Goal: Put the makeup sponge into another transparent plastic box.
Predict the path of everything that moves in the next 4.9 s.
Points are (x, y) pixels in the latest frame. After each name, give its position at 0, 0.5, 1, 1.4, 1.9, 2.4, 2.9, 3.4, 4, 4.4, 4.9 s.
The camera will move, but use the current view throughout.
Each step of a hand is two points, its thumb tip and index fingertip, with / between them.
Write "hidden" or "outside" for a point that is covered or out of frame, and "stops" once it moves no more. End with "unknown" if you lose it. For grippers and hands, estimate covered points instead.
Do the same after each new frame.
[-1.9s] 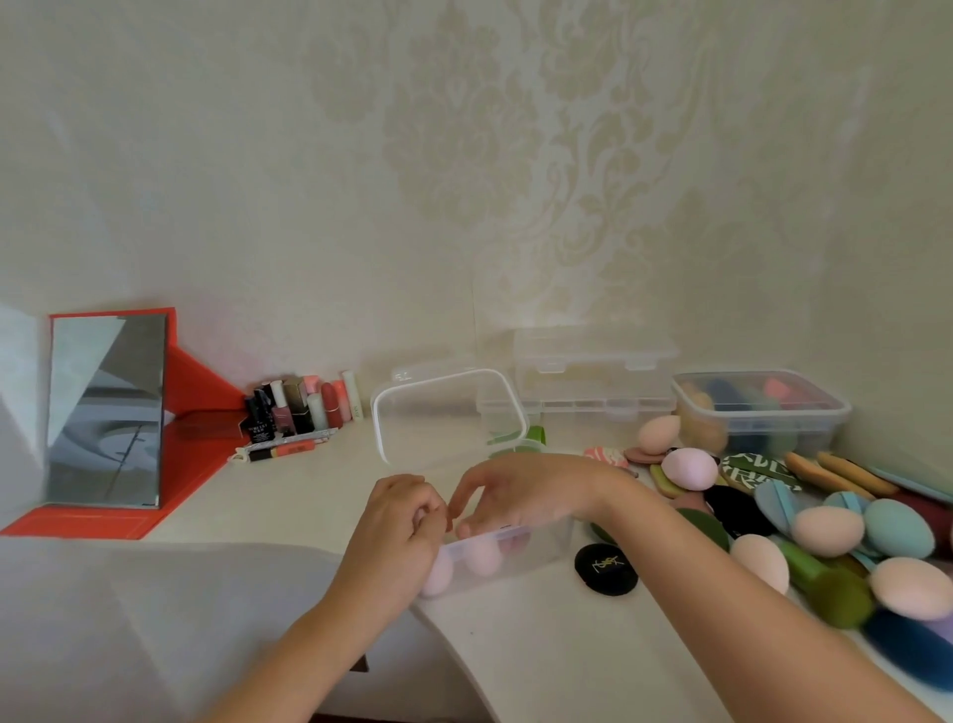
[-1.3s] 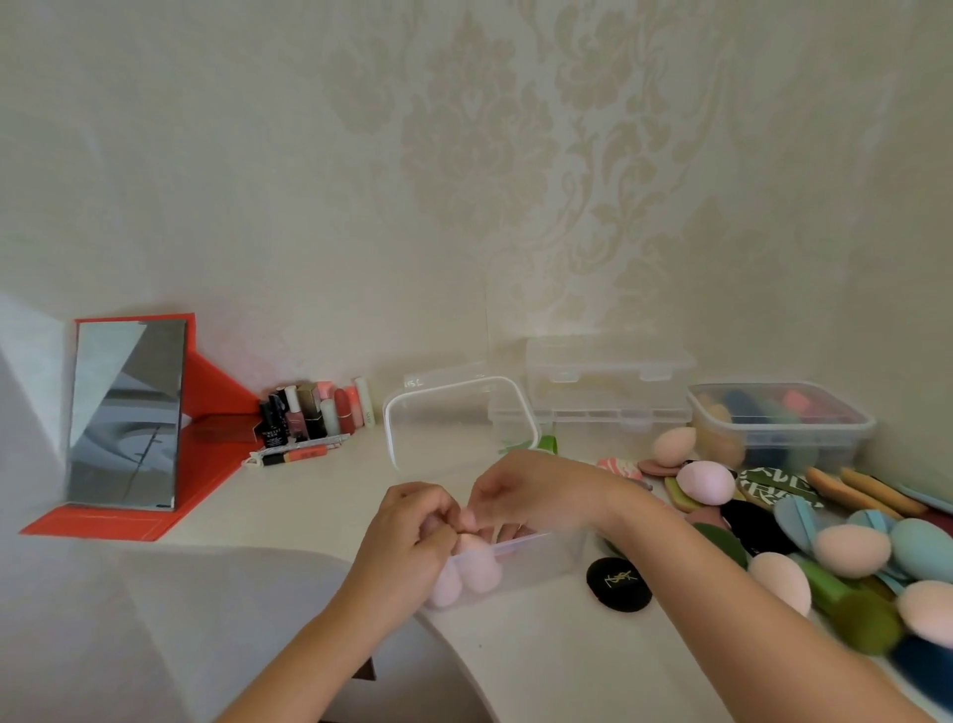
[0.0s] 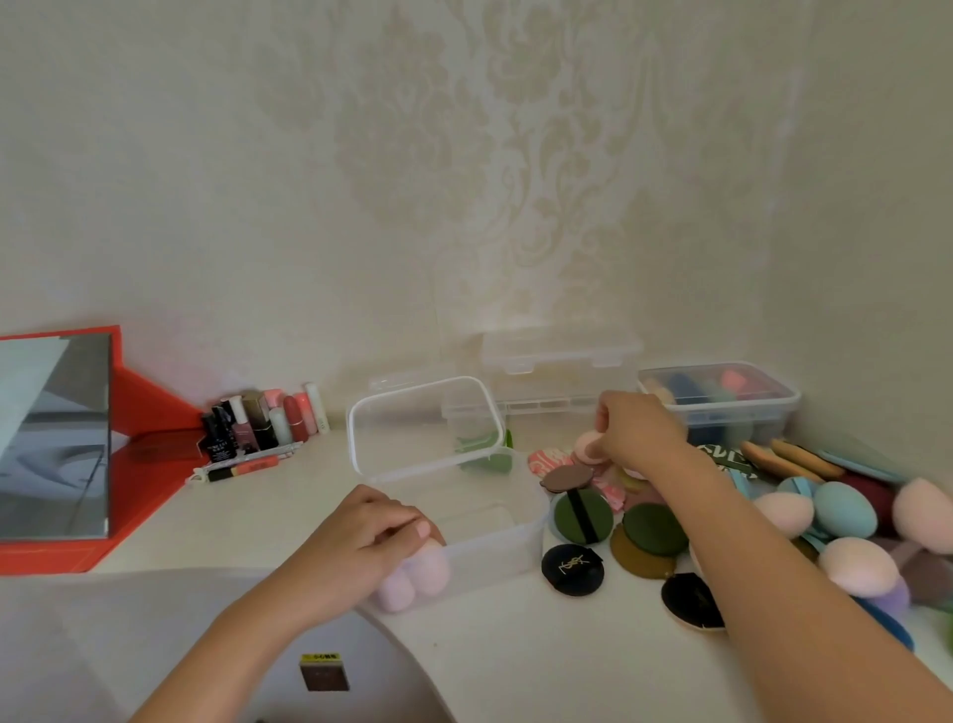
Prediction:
peach makeup sponge: (591, 447) (440, 523) (429, 515) (417, 523) hidden hidden hidden hidden hidden hidden hidden
pink makeup sponge: (641, 462) (641, 462) (641, 462) (641, 462) (641, 462) (648, 473) (457, 456) (422, 503) (419, 502) (416, 507) hidden
pale peach makeup sponge: (698, 554) (698, 554) (698, 554) (698, 554) (698, 554) (698, 554) (698, 554) (698, 554) (698, 554) (698, 554) (599, 522)
left hand: (424, 519)/(440, 541) (421, 519)/(423, 553) (419, 533)/(440, 539) (415, 546)/(413, 523) (437, 524)/(453, 522) (440, 526)/(444, 514) (438, 522)/(443, 530) (438, 526)/(459, 528) (440, 542)/(470, 546) (441, 539)/(469, 540) (439, 528)/(461, 533)
right hand: (587, 446)/(597, 427) (441, 523)/(427, 505) (434, 535)/(430, 509) (431, 533)/(423, 516) (456, 487)/(462, 497) (634, 436)/(635, 444) (469, 454)/(450, 432) (438, 509)/(434, 486) (451, 497)/(456, 495) (439, 521)/(456, 525) (501, 444)/(520, 450)

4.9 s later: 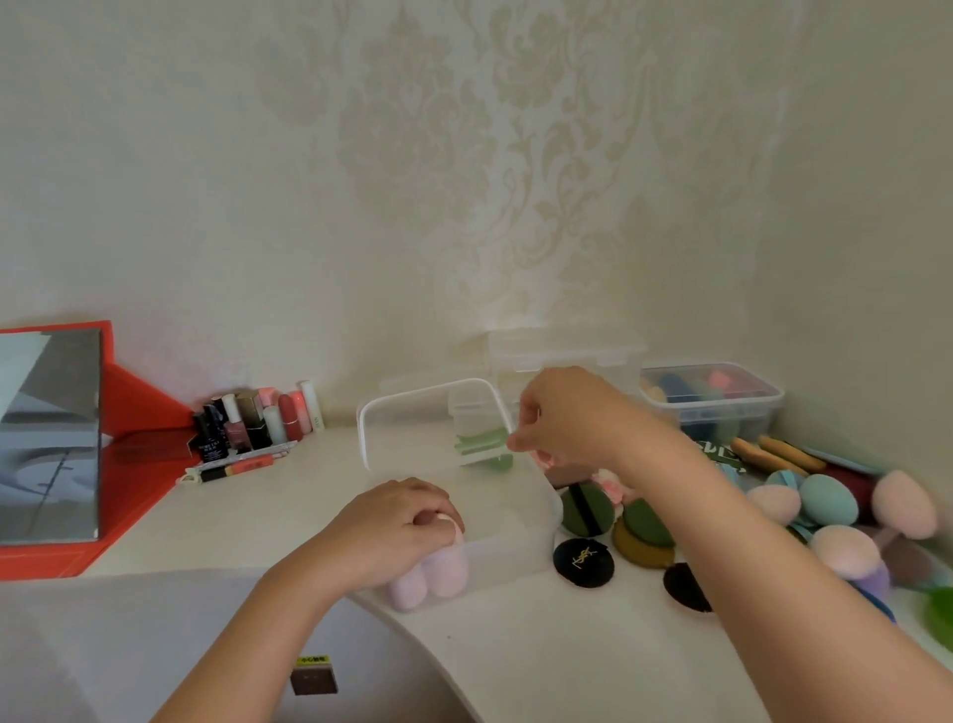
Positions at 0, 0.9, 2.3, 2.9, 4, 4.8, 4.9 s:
pale peach makeup sponge: (619, 513) (489, 478) (492, 554) stops
peach makeup sponge: (773, 504) (773, 504) hidden (739, 469) (482, 497) (492, 508) (492, 509)
left hand: (449, 523)/(470, 528) (462, 521)/(472, 529) (447, 506)/(463, 535) (464, 488)/(495, 509) (503, 500)/(482, 486) (495, 506)/(482, 522) (487, 504)/(499, 508)
right hand: (510, 440)/(528, 446) (488, 487)/(486, 455) (566, 443)/(563, 430) (735, 468)/(715, 454) (488, 502)/(475, 496) (503, 506)/(493, 494) (500, 505)/(499, 492)

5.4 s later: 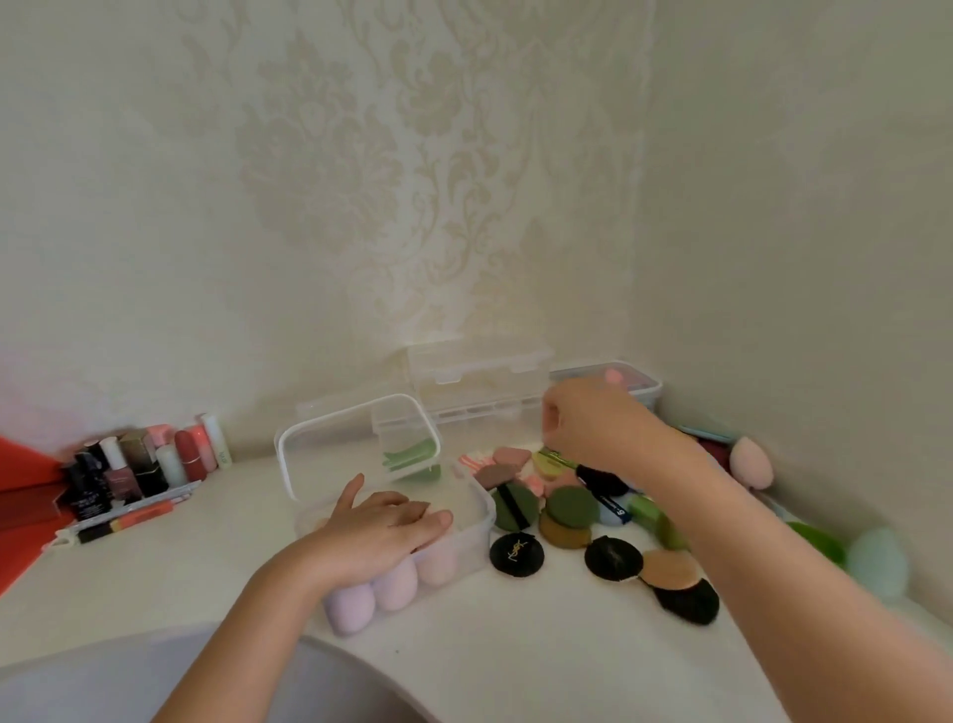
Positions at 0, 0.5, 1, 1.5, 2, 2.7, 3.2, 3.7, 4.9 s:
light peach makeup sponge: (716, 506) (716, 506) (725, 522) (565, 419) (424, 478) hidden hidden hidden hidden
left hand: (445, 504)/(448, 528) (447, 512)/(450, 521) (444, 511)/(453, 525) (430, 517)/(428, 536) (429, 502)/(420, 536) (385, 517)/(409, 547) (388, 539)/(397, 544) (410, 532)/(405, 510) (451, 525)/(433, 523)
right hand: (556, 424)/(546, 429) (664, 455)/(652, 431) (714, 535)/(709, 504) (561, 406)/(561, 411) (437, 468)/(433, 485) (426, 483)/(430, 468) (406, 527)/(428, 536) (405, 522)/(417, 528) (734, 452)/(733, 458)

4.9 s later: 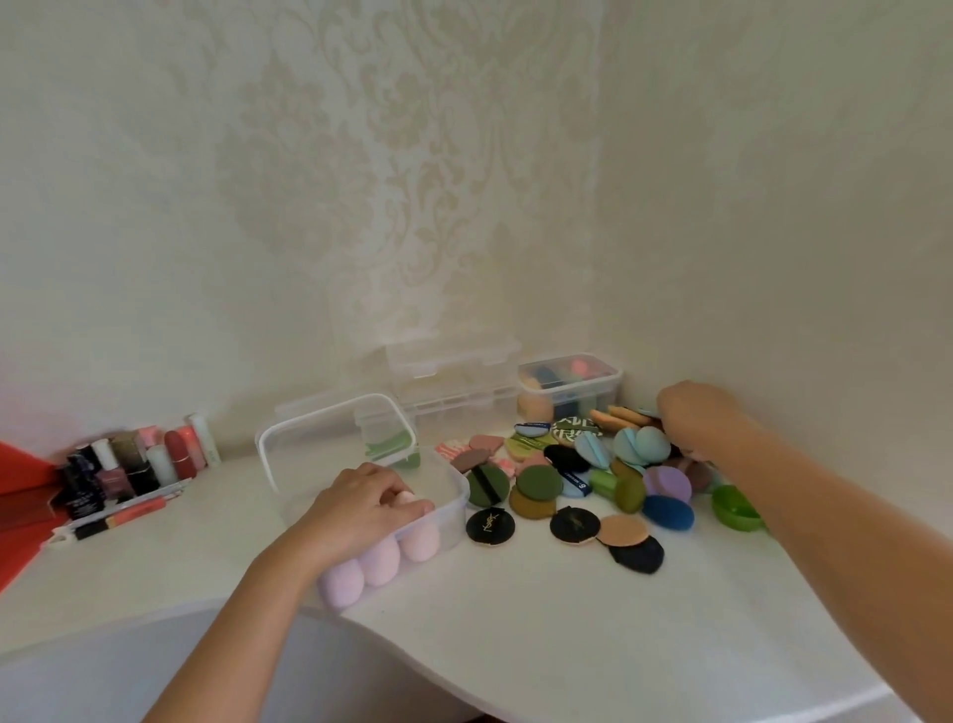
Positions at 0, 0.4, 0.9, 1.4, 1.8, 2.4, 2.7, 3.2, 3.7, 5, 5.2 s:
peach teardrop makeup sponge: hidden (521, 395) (429, 489) (444, 525) stops
mint green makeup sponge: (791, 508) (791, 508) (791, 508) (791, 508) (791, 508) (640, 483) (563, 469) (431, 447) hidden (438, 488) (438, 488)
light teal makeup sponge: (652, 444) (652, 444) (652, 444) (652, 444) (652, 444) (652, 444) (652, 444) (652, 444) (652, 444) (544, 425) (525, 421)
left hand: (428, 501)/(412, 501) (412, 505)/(418, 499) (410, 507)/(407, 516) (415, 506)/(394, 526) (413, 503)/(443, 505) (406, 494)/(438, 504) (417, 498)/(442, 513) (421, 492)/(442, 508) (420, 495)/(435, 509) (428, 506)/(441, 499) (421, 506)/(437, 500)
right hand: (678, 426)/(678, 433) (520, 404)/(509, 378) (442, 475)/(435, 480) (427, 496)/(436, 492) (440, 465)/(456, 460) (751, 493)/(769, 480) (691, 463)/(700, 446) (435, 458)/(417, 431) (435, 473)/(440, 475) (601, 414)/(601, 402) (522, 432)/(522, 403)

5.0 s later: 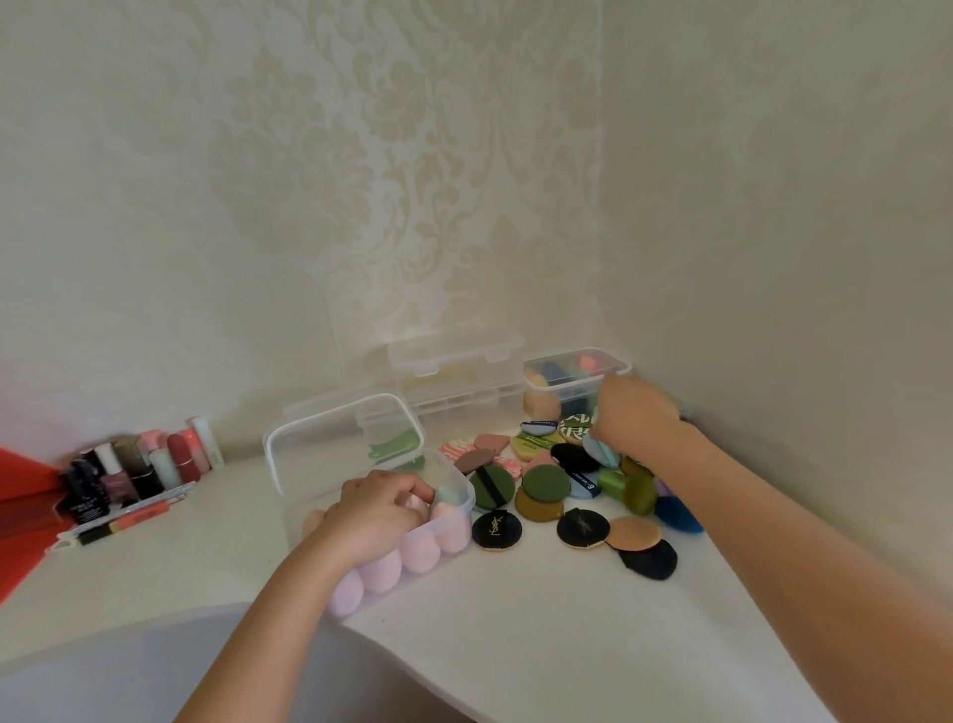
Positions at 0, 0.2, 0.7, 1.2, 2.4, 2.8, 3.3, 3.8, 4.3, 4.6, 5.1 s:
clear plastic box with white-rimmed lid: (387, 540) (387, 540) (387, 540) (387, 540) (378, 541) (361, 542) (369, 529) (366, 527) (385, 498) (511, 323) (610, 270)
light teal makeup sponge: (549, 424) (529, 421) (417, 462) hidden (406, 482) (406, 482) hidden hidden hidden hidden hidden
left hand: (429, 510)/(443, 503) (423, 510)/(439, 503) (424, 502)/(446, 506) (420, 504)/(439, 511) (252, 440)/(281, 470) (265, 432)/(302, 432) (394, 515)/(357, 452) (349, 582)/(363, 452) (376, 556)/(375, 418) (507, 389)/(492, 255) (629, 306)/(583, 248)
right hand: (609, 412)/(609, 399) (527, 431)/(526, 402) (424, 470)/(413, 459) (432, 466)/(439, 473) (423, 565)/(421, 437) (417, 551)/(426, 428) (415, 557)/(389, 466) (421, 524)/(386, 473) (445, 494)/(419, 429) (613, 395)/(610, 390) (617, 398)/(613, 395)

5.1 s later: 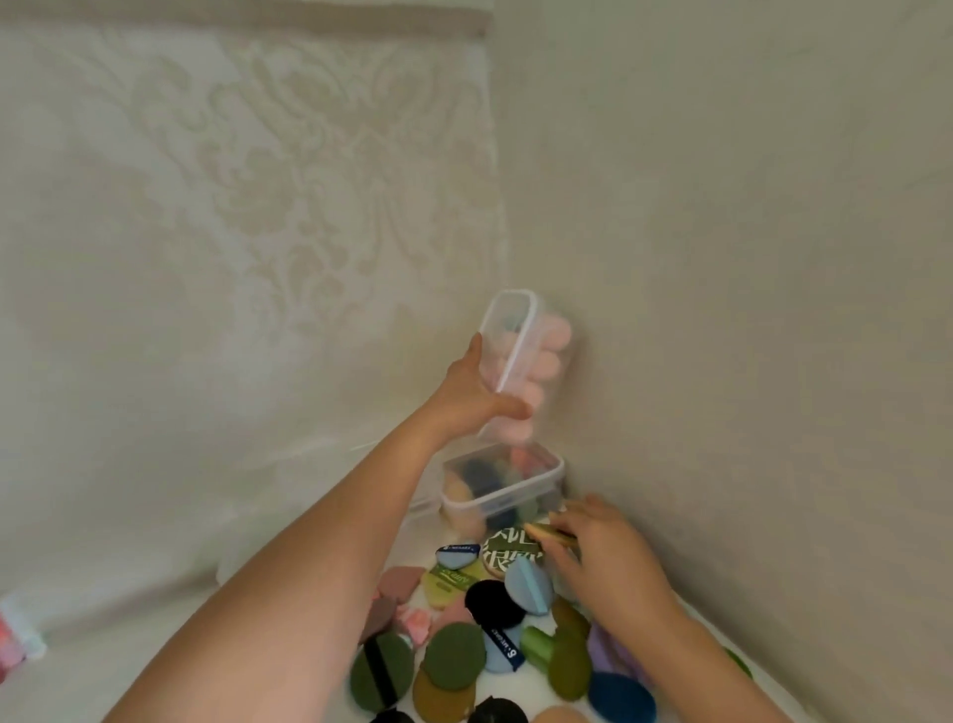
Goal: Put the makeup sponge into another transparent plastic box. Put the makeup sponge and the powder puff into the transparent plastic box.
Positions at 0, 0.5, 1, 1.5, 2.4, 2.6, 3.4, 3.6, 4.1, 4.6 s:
clear plastic box with white-rimmed lid: (518, 367) (502, 431) (496, 445) stops
frosted plastic box with latches: (344, 490) (344, 490) (344, 490) (351, 487) (239, 586) outside outside outside outside outside
left hand: (539, 413)/(490, 337) (505, 462)/(492, 388) (510, 470)/(504, 399) (346, 516)/(339, 452) (211, 568)/(214, 557) outside/(137, 713) outside outside outside outside
right hand: (539, 525)/(537, 516) (531, 539)/(531, 509) (524, 543)/(520, 510) (408, 662)/(432, 640) (410, 611)/(407, 534) outside/(256, 627) outside outside outside outside/(265, 636)

